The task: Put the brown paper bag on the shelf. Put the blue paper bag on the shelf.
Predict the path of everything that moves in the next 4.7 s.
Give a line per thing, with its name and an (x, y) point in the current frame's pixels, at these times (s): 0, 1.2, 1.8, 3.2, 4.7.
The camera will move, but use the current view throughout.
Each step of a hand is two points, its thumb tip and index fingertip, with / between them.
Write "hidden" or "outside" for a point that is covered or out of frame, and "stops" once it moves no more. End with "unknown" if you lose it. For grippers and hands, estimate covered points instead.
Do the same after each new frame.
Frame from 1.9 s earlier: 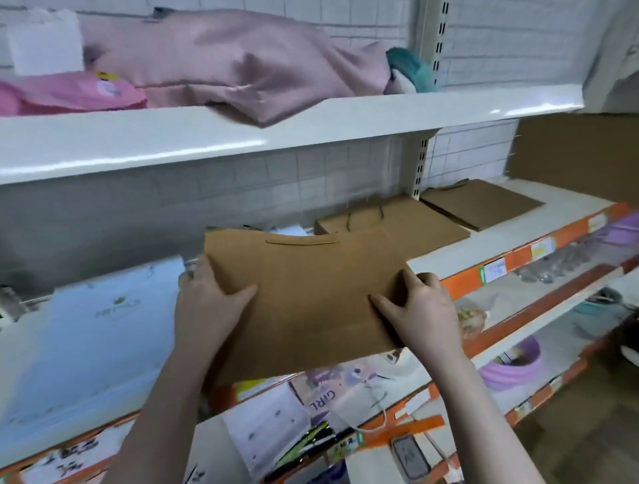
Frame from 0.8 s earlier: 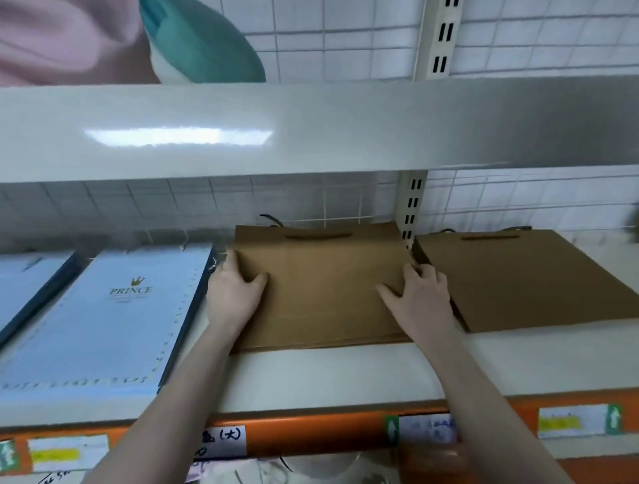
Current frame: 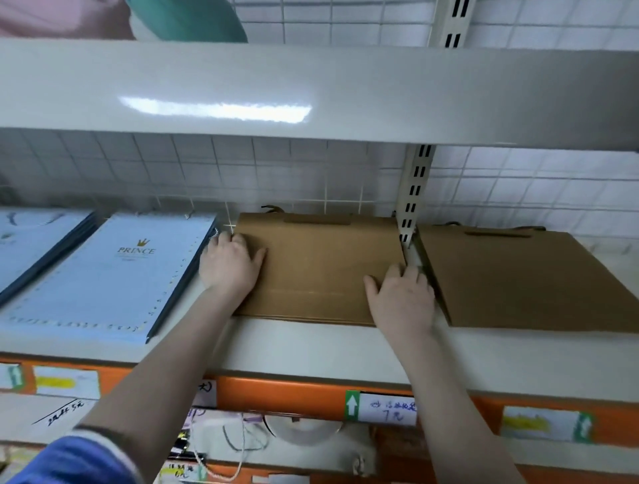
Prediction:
blue PRINCE paper bag: hidden outside outside outside (53, 264)
left hand: (263, 245)/(237, 239) outside outside outside (31, 245)/(33, 217)
right hand: (367, 273)/(394, 266) outside outside outside (77, 278)/(98, 290)

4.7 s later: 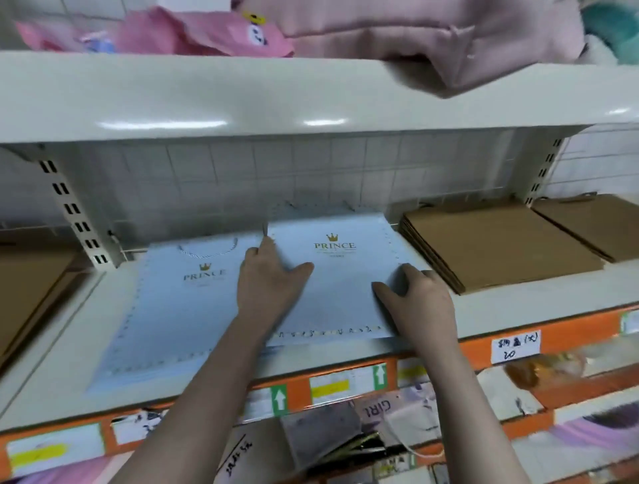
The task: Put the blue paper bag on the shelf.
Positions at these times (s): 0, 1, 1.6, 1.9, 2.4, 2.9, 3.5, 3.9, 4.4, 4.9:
blue PRINCE paper bag: (334, 274) (362, 271) stops
left hand: (309, 259)/(273, 237) (332, 264)/(303, 263) (255, 313)/(211, 281) (67, 414)/outside unknown
right hand: (376, 280)/(398, 286) (399, 265)/(408, 262) (343, 298)/(359, 266) (213, 354)/(240, 305) outside outside outside outside outside outside

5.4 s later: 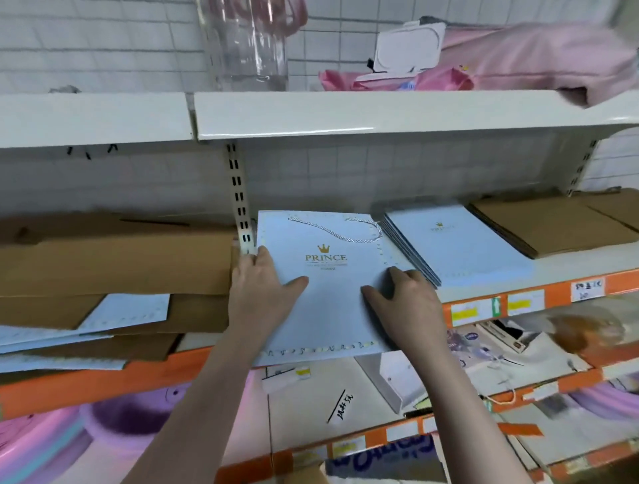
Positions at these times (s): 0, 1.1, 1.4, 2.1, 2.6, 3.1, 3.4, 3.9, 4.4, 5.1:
blue PRINCE paper bag: (321, 284) (344, 259) (350, 257) stops
blue PRINCE paper bag: outside outside outside outside outside outside outside outside (276, 327) (453, 241)
left hand: (304, 271)/(267, 252) (325, 257)/(305, 258) (324, 250)/(295, 237) outside outside outside outside outside (250, 307)/(213, 294) (422, 234)/(388, 220)
right hand: (368, 283)/(387, 287) (373, 251)/(384, 249) (369, 270)/(386, 258) (160, 300)/(183, 279) outside outside outside outside/(38, 281) (333, 325)/(361, 324) (480, 255)/(500, 261)

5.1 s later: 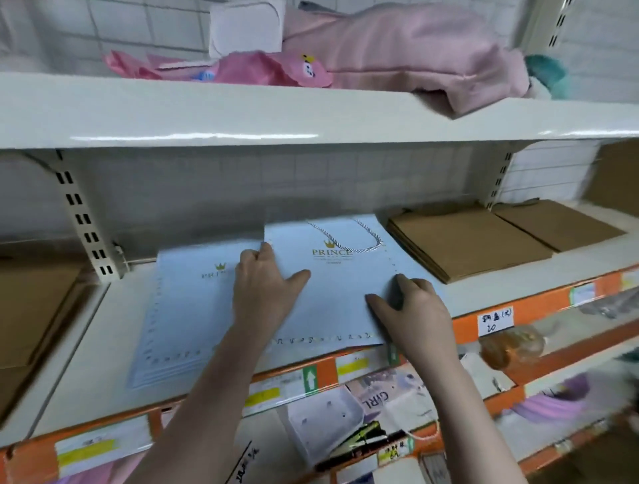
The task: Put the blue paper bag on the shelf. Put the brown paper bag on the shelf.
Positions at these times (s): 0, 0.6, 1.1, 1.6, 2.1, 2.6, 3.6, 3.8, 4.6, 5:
blue PRINCE paper bag: (332, 279) (348, 263) (360, 265) stops
left hand: (306, 267)/(271, 249) (328, 263)/(300, 254) (344, 269)/(313, 262) (349, 258)/(318, 241) (305, 357)/(266, 328) outside unknown
right hand: (370, 292)/(393, 299) (380, 273)/(395, 268) (391, 270)/(403, 265) (393, 274)/(407, 260) (379, 310)/(384, 291) (231, 407)/(244, 358) outside outside outside outside

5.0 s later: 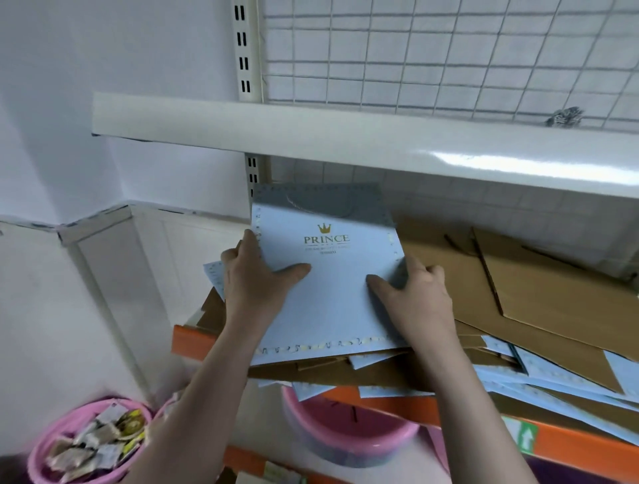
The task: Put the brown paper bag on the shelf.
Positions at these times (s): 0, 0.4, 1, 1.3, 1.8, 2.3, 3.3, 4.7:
blue PRINCE paper bag: (327, 271) (392, 322) outside outside outside outside outside outside
left hand: (303, 260)/(266, 240) (370, 307)/(322, 272) outside outside outside outside outside (628, 355)/(568, 306)
right hand: (369, 272)/(397, 263) (447, 327)/(478, 314) outside outside outside outside outside outside

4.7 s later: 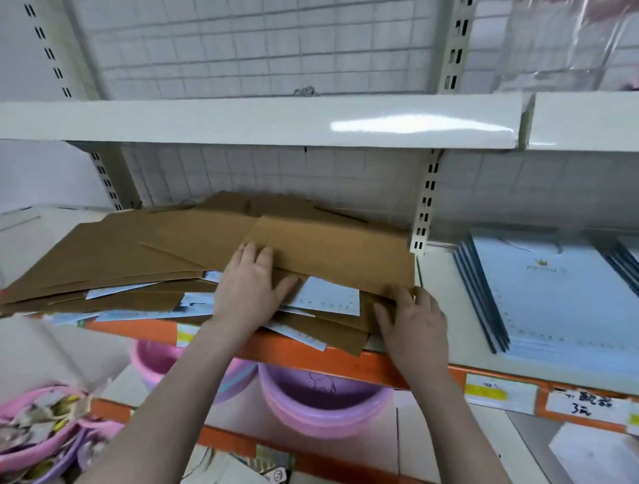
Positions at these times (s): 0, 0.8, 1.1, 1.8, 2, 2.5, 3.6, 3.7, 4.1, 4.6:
brown paper bag: (329, 251) (328, 253) (322, 257) (340, 251) (350, 250) (391, 282) outside outside outside outside
left hand: (295, 273)/(268, 243) (287, 238)/(249, 213) (273, 239)/(243, 210) (281, 247)/(254, 218) (293, 242)/(267, 217) (337, 271)/(306, 235) outside outside outside outside
right hand: (378, 304)/(395, 292) (369, 267)/(399, 268) (373, 271)/(408, 267) (401, 261)/(437, 254) (417, 254)/(451, 245) (474, 307)/(514, 315) unknown

